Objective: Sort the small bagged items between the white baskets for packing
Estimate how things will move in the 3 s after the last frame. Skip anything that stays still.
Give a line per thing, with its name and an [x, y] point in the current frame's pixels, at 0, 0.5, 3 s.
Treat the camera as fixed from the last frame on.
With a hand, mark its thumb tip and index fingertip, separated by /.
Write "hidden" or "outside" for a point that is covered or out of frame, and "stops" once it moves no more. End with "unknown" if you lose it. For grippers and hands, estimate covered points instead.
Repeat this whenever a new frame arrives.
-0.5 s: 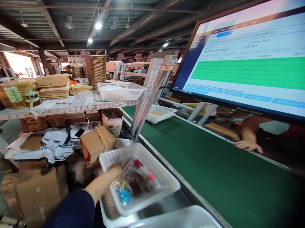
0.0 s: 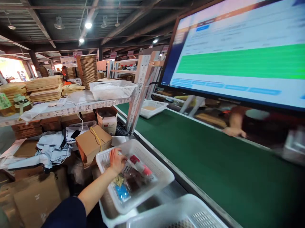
small clear bag with printed label: [127, 167] outside hidden
clear bag with pink item and white label: [144, 169] [144, 169] outside
left hand: [124, 163]/[127, 163] [174, 225]/[180, 224] outside

